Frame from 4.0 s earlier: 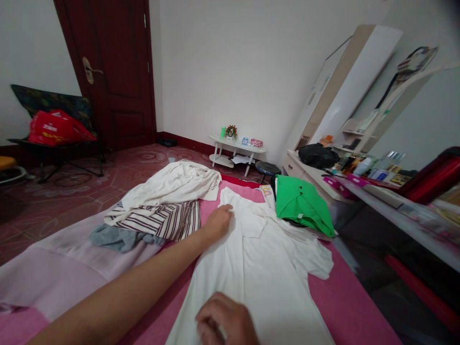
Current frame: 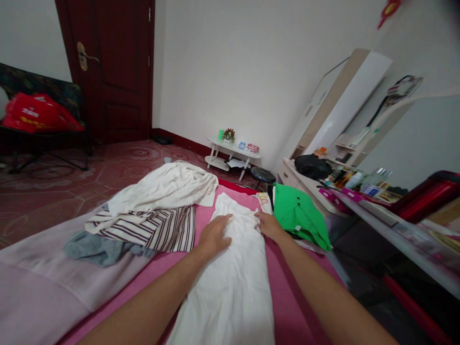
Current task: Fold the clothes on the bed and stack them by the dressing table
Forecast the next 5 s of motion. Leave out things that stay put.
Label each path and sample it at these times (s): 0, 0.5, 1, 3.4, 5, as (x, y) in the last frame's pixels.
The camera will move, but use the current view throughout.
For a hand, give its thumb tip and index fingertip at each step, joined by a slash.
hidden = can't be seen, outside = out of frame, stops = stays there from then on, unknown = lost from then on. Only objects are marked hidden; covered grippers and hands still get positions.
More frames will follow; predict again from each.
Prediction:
white T-shirt with blue lettering: (234, 273) (235, 272) (234, 270) (228, 281) hidden
left hand: (229, 239)/(232, 216) (228, 239)/(232, 229) (225, 232)/(233, 232) (219, 226)/(222, 209) unknown
right hand: (259, 225)/(255, 217) (267, 209)/(266, 208) (258, 211)/(258, 212) (225, 206)/(226, 198) unknown

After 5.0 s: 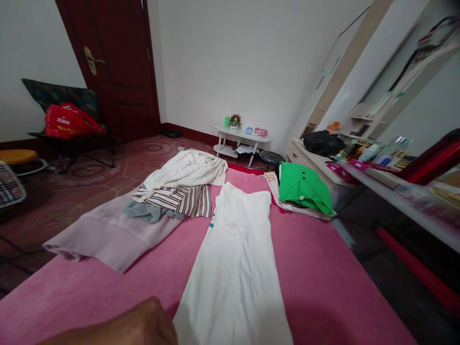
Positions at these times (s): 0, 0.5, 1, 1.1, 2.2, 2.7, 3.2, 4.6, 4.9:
white T-shirt with blue lettering: hidden (241, 236) (240, 235) (241, 238) (241, 237) (249, 210) (244, 232) stops

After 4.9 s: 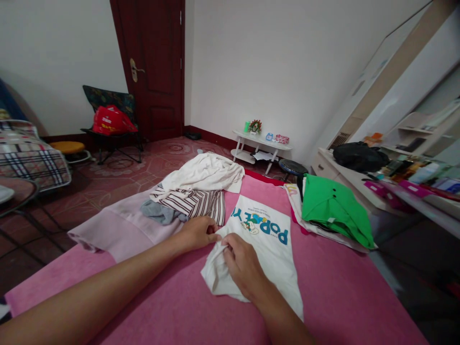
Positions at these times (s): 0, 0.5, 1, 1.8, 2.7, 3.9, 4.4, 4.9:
white T-shirt with blue lettering: (260, 249) (253, 250) (254, 251) (259, 244) (276, 259) (332, 200) (332, 199) (335, 199)
left hand: (217, 237)/(217, 236) (227, 234)/(228, 236) (230, 252)/(242, 257) (234, 315)/(248, 278) (256, 283)/(274, 275) (265, 247)/(265, 232) (266, 247)/(267, 236) (262, 251)/(268, 238)
right hand: (229, 248)/(223, 248) (260, 247)/(260, 240) (261, 243)/(256, 239) (250, 245)/(244, 239) (276, 236)/(278, 227) (339, 183)/(338, 189) (357, 187)/(367, 185) (314, 197)/(321, 193)

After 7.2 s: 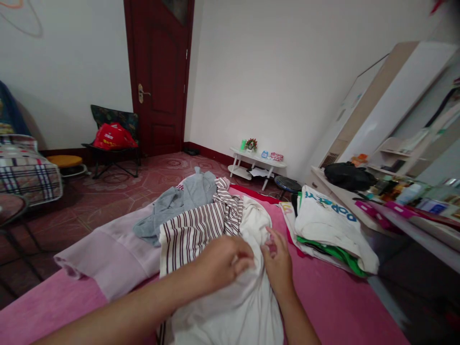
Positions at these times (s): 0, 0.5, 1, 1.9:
cream long-sleeved top: (237, 292) (260, 285) (280, 279) (280, 272)
brown and white striped garment: (201, 233) (203, 262) (213, 273) (188, 186)
left hand: (248, 263)/(251, 266) (232, 266)/(231, 230) (231, 253)/(235, 248) (210, 191)/(205, 179)

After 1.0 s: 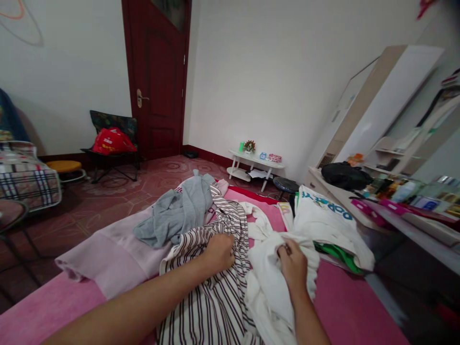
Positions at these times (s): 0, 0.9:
brown and white striped garment: (212, 273) (187, 189)
left hand: (230, 254)/(234, 248) (208, 193)/(204, 181)
right hand: (283, 243)/(280, 240) (295, 250)/(288, 247)

